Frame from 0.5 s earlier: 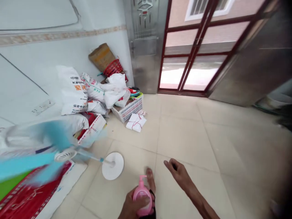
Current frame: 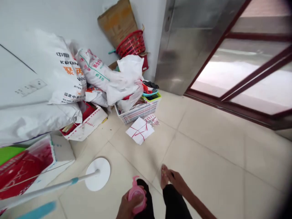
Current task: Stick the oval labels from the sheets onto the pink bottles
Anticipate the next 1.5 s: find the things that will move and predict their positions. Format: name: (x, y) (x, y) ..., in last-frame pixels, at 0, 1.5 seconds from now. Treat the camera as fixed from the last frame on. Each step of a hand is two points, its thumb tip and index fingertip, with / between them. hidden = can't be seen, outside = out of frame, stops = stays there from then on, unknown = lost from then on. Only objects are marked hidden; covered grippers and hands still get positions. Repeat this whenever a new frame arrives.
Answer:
pink pump bottle with label: (137, 198) (144, 126)
black tweezers: (172, 175) (154, 115)
red string: (139, 131) (146, 121)
left hand: (141, 194)/(143, 190) (145, 125)/(144, 125)
right hand: (164, 161)/(167, 170) (151, 112)/(154, 114)

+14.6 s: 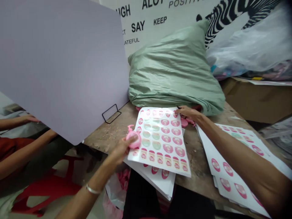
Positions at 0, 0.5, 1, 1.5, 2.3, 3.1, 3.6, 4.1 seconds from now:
pink pump bottle with label: (133, 139) (123, 150) (112, 161) (117, 130) (145, 164) (183, 186) (140, 154) (147, 127)
stack of label sheets: (160, 140) (155, 151) (154, 152) (153, 152) (152, 150) (165, 157) (168, 161) (168, 161)
right hand: (172, 108)/(173, 109) (126, 136)/(124, 133) (122, 152)/(120, 154) (124, 151)/(119, 152) (170, 127)/(172, 127) unknown

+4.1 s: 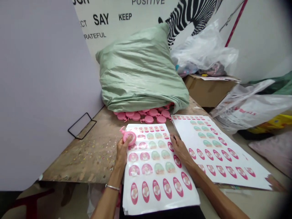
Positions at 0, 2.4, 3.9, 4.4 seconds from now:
pink pump bottle with label: (129, 138) (104, 142) stops
plain pink pump bottle: hidden hidden (147, 134) (136, 134)
black tweezers: (174, 138) hidden (171, 123) (157, 131)
left hand: (131, 137)/(131, 137) (113, 137)/(107, 133) (150, 130)/(152, 130) (140, 128)/(140, 129)
right hand: (171, 135)/(167, 137) (160, 117)/(162, 118) (172, 121)/(171, 125) (155, 130)/(155, 131)

